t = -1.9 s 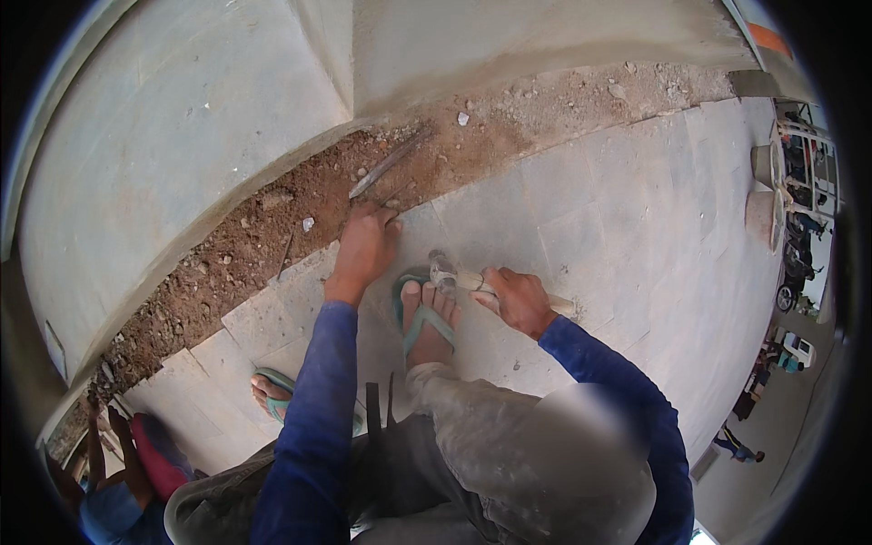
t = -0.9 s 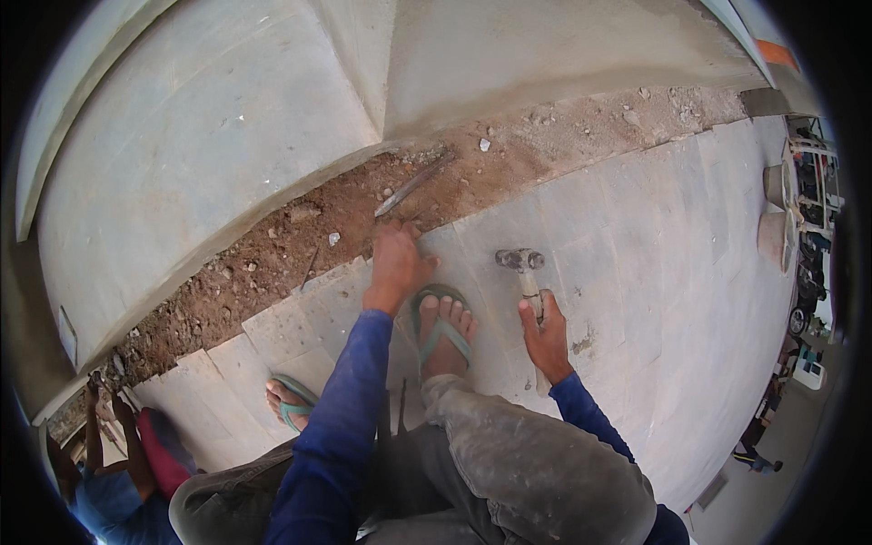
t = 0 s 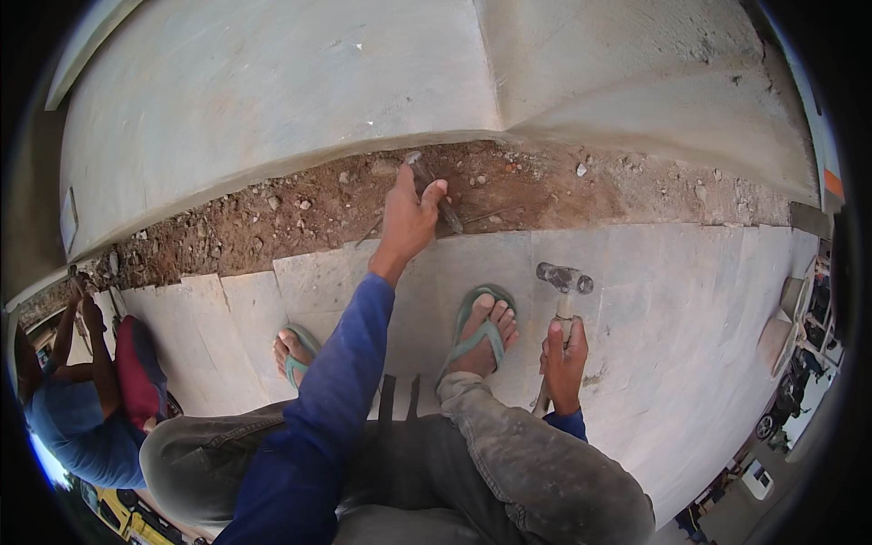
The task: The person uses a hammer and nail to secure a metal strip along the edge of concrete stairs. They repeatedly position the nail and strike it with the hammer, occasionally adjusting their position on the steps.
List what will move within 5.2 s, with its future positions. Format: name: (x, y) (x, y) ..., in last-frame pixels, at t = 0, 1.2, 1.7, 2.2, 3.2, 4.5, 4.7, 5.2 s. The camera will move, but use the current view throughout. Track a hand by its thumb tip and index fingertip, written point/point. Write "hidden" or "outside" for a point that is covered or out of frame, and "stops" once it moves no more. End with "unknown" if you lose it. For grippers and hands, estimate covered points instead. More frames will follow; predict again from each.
ball-peen hammer with wooden handle: (565, 305) (328, 143) (322, 156) (364, 168) (351, 158) (401, 155) (498, 167) (558, 222)
long steel chisel: (435, 191) (430, 200) (430, 200) (438, 200) (437, 200) (431, 197) (432, 203) (427, 208)
left hand: (443, 180)/(428, 179) (430, 195)/(427, 194) (430, 197)/(425, 196) (438, 200)/(432, 200) (439, 196)/(431, 195) (437, 182)/(440, 199) (425, 172)/(439, 204) (420, 185)/(436, 214)
right hand: (556, 321)/(555, 329) (378, 162)/(384, 129) (375, 170)/(373, 138) (398, 164)/(400, 140) (396, 158)/(397, 134) (449, 185)/(448, 143) (527, 210)/(536, 162) (569, 256)/(583, 216)

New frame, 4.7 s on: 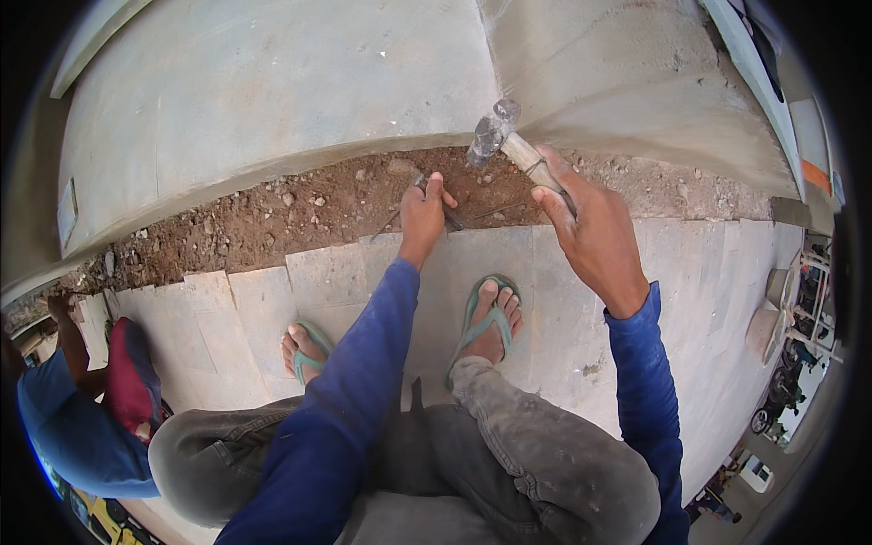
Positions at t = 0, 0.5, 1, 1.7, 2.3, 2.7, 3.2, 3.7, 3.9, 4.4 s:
ball-peen hammer with wooden handle: (522, 154) (567, 204) (589, 258) (593, 268) (593, 268) (595, 262) (598, 277) (551, 274) (554, 266) (647, 381)
long steel chisel: (439, 203) (440, 207) (446, 201) (418, 193) (401, 208) (398, 215) (452, 181) (483, 197) stops
thin dark nail: (383, 228) (383, 228) (383, 228) (383, 228) (383, 228) (383, 228) (383, 228) (493, 228) (539, 229) (637, 236)
left hand: (437, 172)/(448, 202) (433, 182)/(446, 211) (437, 179)/(445, 196) (409, 151)/(411, 172) (413, 194)/(407, 195) (426, 210)/(424, 195) (480, 194)/(481, 191) (371, 198)/(365, 200) (410, 163)/(408, 166) (618, 219)/(615, 220)
right hand: (542, 194)/(546, 155) (575, 236)/(584, 203) (582, 265)/(578, 264) (458, 258)/(471, 228) (496, 248)/(507, 229) (584, 272)/(602, 266) (589, 288)/(599, 291) (533, 283)/(538, 286) (530, 275)/(524, 279) (618, 371)/(617, 367)

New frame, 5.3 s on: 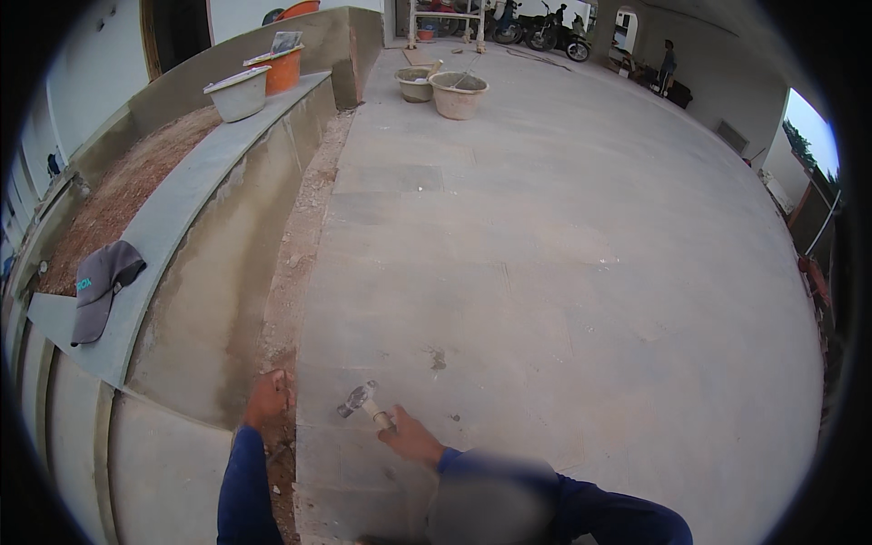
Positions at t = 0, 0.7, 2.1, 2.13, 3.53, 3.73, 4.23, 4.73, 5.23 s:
ball-peen hammer with wooden handle: (373, 410) (406, 425) (409, 422) (408, 423) (408, 424) (406, 424) (327, 410) (298, 408) (303, 412)
thin dark nail: (286, 394) hidden (289, 408) (288, 409) (286, 417) (287, 417) (292, 417) stops
left hand: (286, 391)/(290, 383) (293, 387)/(286, 381) (293, 404)/(295, 405) (292, 406)/(295, 407) (297, 414)/(298, 415) (298, 414)/(298, 416) (304, 417)/(304, 413) stops
right hand: (377, 431)/(387, 416) (412, 443)/(415, 433) (416, 430)/(415, 434) (416, 431)/(415, 435) (412, 433)/(413, 438) (411, 432)/(412, 437) (349, 423)/(346, 398) (320, 423)/(308, 393) (325, 426)/(312, 397)

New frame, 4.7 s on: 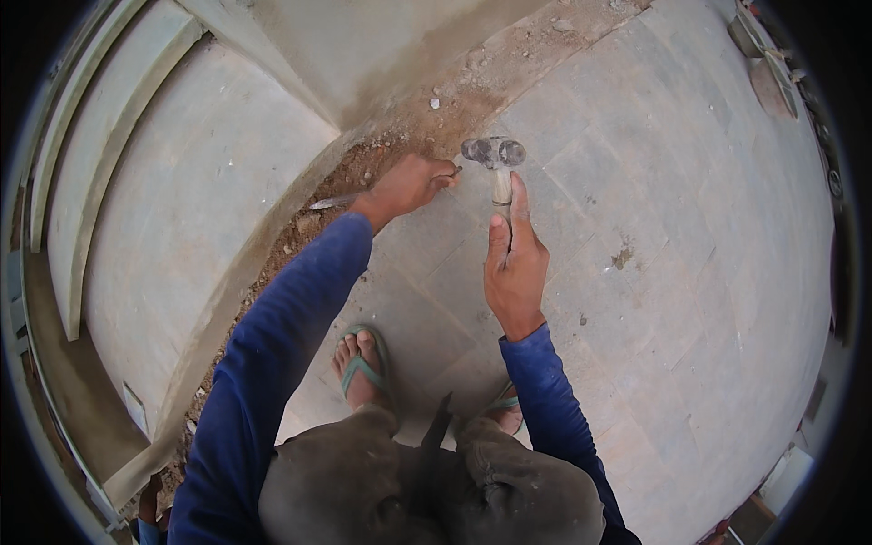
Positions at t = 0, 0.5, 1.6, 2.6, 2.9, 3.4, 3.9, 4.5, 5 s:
ball-peen hammer with wooden handle: (501, 188) (496, 195) (556, 279) (551, 254) (563, 250) (561, 253) (581, 250) (572, 244) (582, 237)
thin dark nail: (451, 173) (448, 174) (472, 211) (505, 217) (508, 218) (509, 212) (518, 215) stops
left hand: (447, 184)/(451, 179) (447, 185)/(450, 178) (480, 217)/(482, 216) (491, 224)/(486, 221) (490, 222)/(486, 219) (497, 221)/(488, 222) (504, 221)/(494, 216) stops
right hand: (492, 220)/(513, 174) (490, 226)/(509, 181) (552, 301)/(566, 278) (551, 278)/(573, 248) (556, 273)/(577, 243) (556, 276)/(571, 250) (574, 270)/(585, 250) (572, 264)/(584, 243) (576, 258)/(587, 237)

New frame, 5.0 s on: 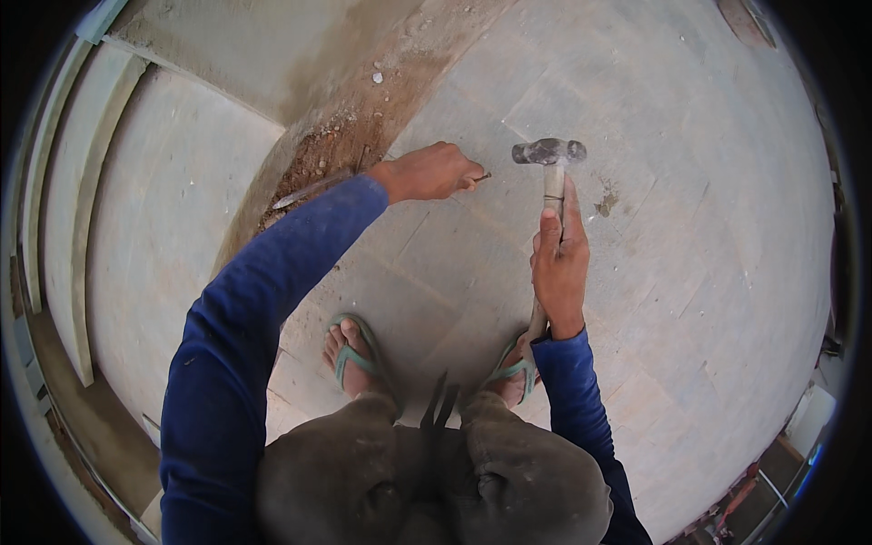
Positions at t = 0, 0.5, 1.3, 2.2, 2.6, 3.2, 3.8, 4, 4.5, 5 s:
ball-peen hammer with wooden handle: (553, 187) (563, 181) (533, 186) (527, 184) (551, 170) (547, 168) (554, 159) (527, 180) (560, 147) (542, 150)
right hand: (549, 211)/(560, 187) (552, 206)/(564, 178) (540, 208)/(554, 174) (542, 202)/(554, 171) (551, 197)/(559, 170) (546, 195)/(556, 161) (549, 189)/(559, 161) (546, 190)/(556, 157) (547, 178)/(555, 151) (544, 178)/(552, 149)

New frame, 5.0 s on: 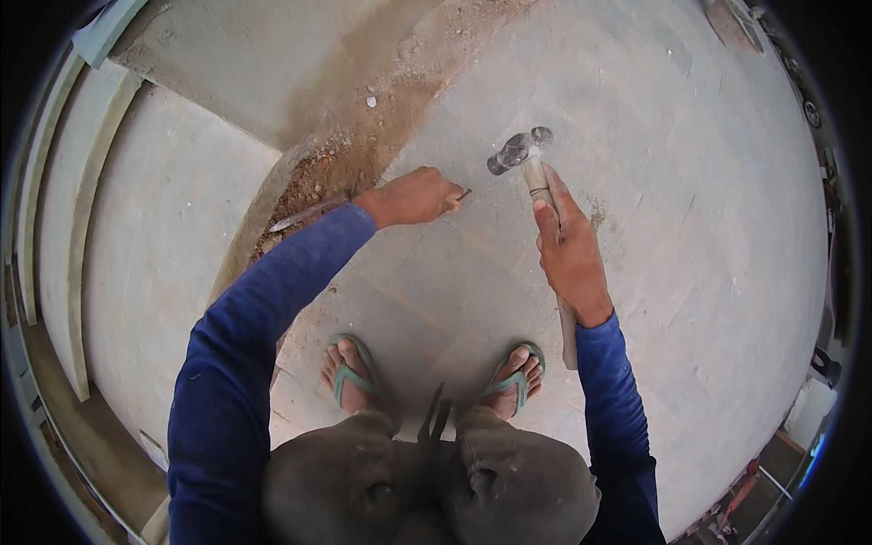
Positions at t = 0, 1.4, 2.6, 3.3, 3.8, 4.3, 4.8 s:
ball-peen hammer with wooden handle: (535, 178) (540, 298) (371, 246) (375, 237) (369, 243) (371, 248) (373, 236)
thin dark nail: (462, 196) (411, 217) (327, 261) (330, 264) (328, 258) (326, 259) (305, 254)
left hand: (462, 209)/(446, 205) (400, 225)/(403, 211) (332, 258)/(327, 252) (334, 262)/(329, 254) (331, 262)/(327, 253) (329, 263)/(324, 255) (309, 255)/(304, 245)
right hand: (538, 206)/(545, 176) (539, 316)/(549, 289) (388, 266)/(381, 234) (397, 255)/(380, 223) (391, 271)/(376, 238) (385, 272)/(377, 235) (390, 266)/(384, 229)

